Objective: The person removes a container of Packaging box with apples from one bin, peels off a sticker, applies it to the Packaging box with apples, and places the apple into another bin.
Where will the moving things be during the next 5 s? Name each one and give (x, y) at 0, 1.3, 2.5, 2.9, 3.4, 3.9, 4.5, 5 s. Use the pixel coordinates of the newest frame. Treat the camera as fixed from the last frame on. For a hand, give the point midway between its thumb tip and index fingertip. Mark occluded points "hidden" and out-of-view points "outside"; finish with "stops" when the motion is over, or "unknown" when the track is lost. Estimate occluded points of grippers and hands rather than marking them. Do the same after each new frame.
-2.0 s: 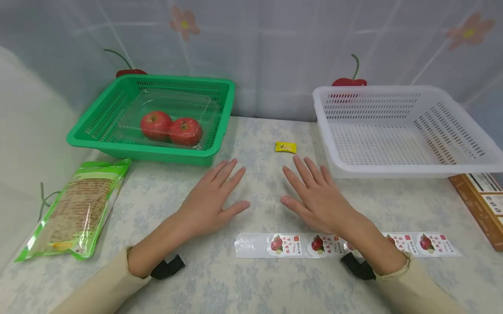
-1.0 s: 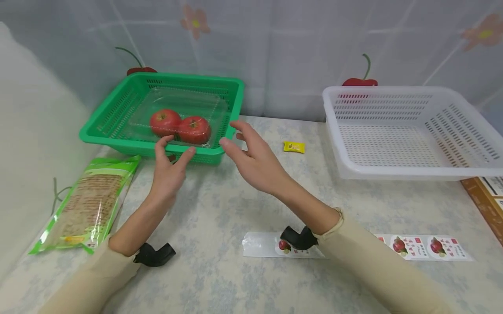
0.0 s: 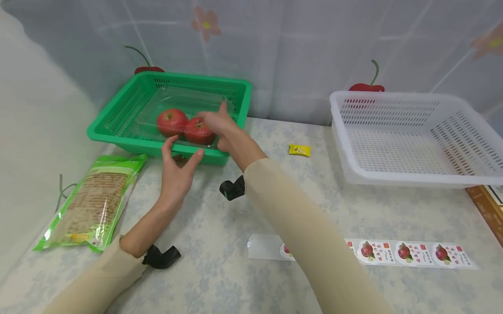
clear plastic box with two red apples: (184, 117) (176, 115) (192, 99) (230, 117) (272, 151) (290, 177) (286, 179) (286, 179)
right hand: (216, 108) (206, 121) (243, 103) (285, 121) (331, 155) (346, 177) (332, 182) (335, 182)

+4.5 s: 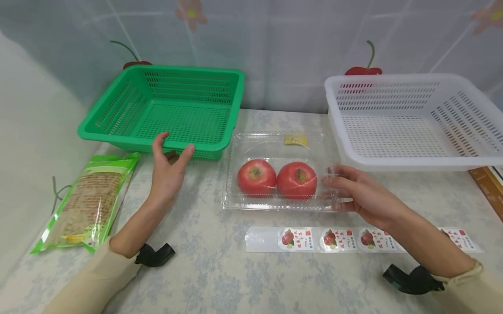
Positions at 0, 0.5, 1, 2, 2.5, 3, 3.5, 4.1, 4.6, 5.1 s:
left hand: (181, 137) (180, 137) (179, 136) (183, 145) (245, 206) (268, 235) (261, 241) stops
right hand: (329, 173) (332, 173) (340, 176) (333, 218) (295, 240) (280, 238) (286, 245) (290, 242) (293, 246) (292, 238)

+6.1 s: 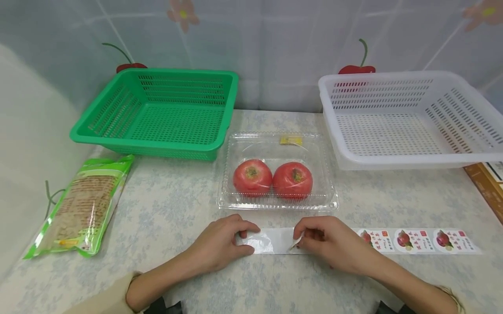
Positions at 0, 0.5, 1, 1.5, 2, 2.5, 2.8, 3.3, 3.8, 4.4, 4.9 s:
white fruit label sticker: (298, 241) (310, 231) (301, 208) (291, 180) (276, 164) stops
left hand: (257, 243) (257, 243) (258, 244) (238, 191) (235, 178) stops
right hand: (300, 244) (313, 231) (310, 202) (300, 171) (283, 156) (281, 160) (280, 164) (280, 162) (278, 176) (267, 171) (271, 164)

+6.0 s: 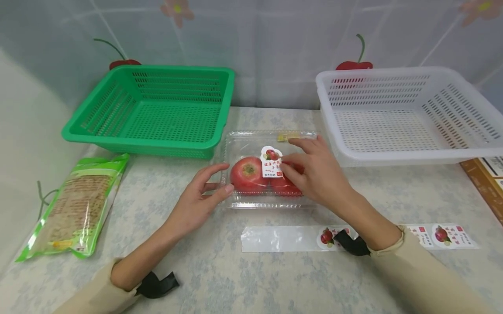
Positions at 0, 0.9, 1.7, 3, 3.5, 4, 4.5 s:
right hand: (283, 165) (277, 160) (275, 170) (267, 160) (273, 159) stops

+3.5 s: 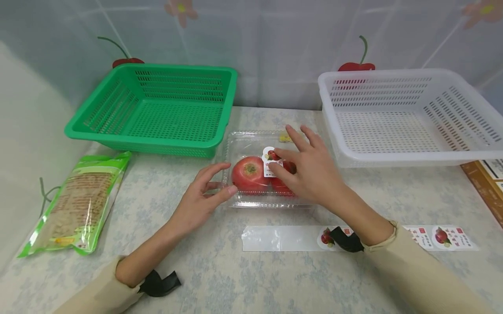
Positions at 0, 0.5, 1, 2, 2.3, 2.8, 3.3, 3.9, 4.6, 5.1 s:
clear plastic box with two red apples: (275, 169) (275, 169) (275, 169) (275, 169) (275, 169) (275, 169) (275, 169) (276, 171) (276, 176) (278, 187)
white fruit label sticker: (273, 162) (272, 162) (272, 162) (273, 161) (273, 160) (273, 160) (273, 160) (274, 162) (272, 168) (276, 178)
left hand: (235, 177) (235, 177) (235, 177) (235, 176) (234, 176) (234, 176) (228, 172) (228, 177) (222, 183) (222, 193)
right hand: (275, 159) (281, 162) (278, 159) (285, 164) (330, 150) (432, 146) (413, 135) stops

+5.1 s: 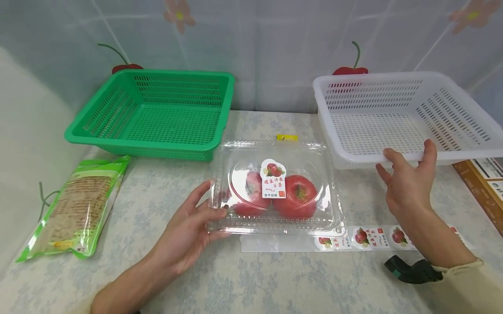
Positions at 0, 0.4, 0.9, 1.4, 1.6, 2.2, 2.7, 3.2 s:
clear plastic box with two red apples: (275, 188) (280, 187) (286, 159) (330, 117) (352, 100) (397, 96) (390, 119) (387, 122)
white fruit label sticker: (273, 179) (277, 178) (281, 149) (324, 102) (346, 88) (400, 79) (394, 107) (388, 111)
left hand: (220, 195) (223, 194) (230, 168) (269, 126) (291, 110) (356, 94) (368, 114) (369, 117)

